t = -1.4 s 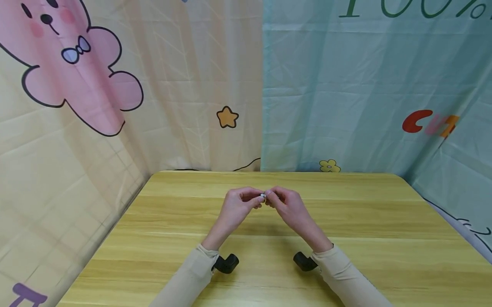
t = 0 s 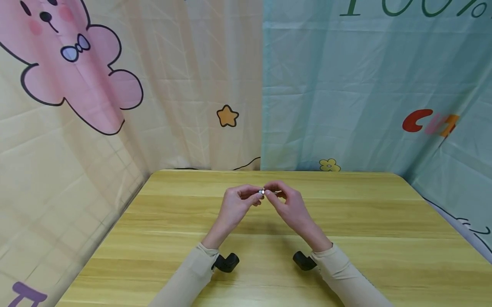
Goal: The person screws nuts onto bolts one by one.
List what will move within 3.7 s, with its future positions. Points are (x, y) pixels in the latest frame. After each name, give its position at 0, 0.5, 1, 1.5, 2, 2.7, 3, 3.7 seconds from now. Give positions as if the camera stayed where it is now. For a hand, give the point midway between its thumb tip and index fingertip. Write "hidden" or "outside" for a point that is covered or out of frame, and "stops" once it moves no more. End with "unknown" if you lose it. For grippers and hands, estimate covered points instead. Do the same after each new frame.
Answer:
silver metal bolt: (268, 192) (267, 193) (266, 191) (262, 189) (261, 190) (263, 196) (264, 201) (263, 205)
silver hex nut: (263, 192) (261, 192) (260, 190) (257, 188) (255, 191) (258, 196) (259, 201) (258, 205)
left hand: (262, 194) (260, 193) (259, 192) (255, 190) (254, 192) (256, 198) (258, 202) (257, 206)
right hand: (262, 192) (260, 194) (263, 192) (266, 190) (265, 193) (266, 198) (268, 202) (266, 207)

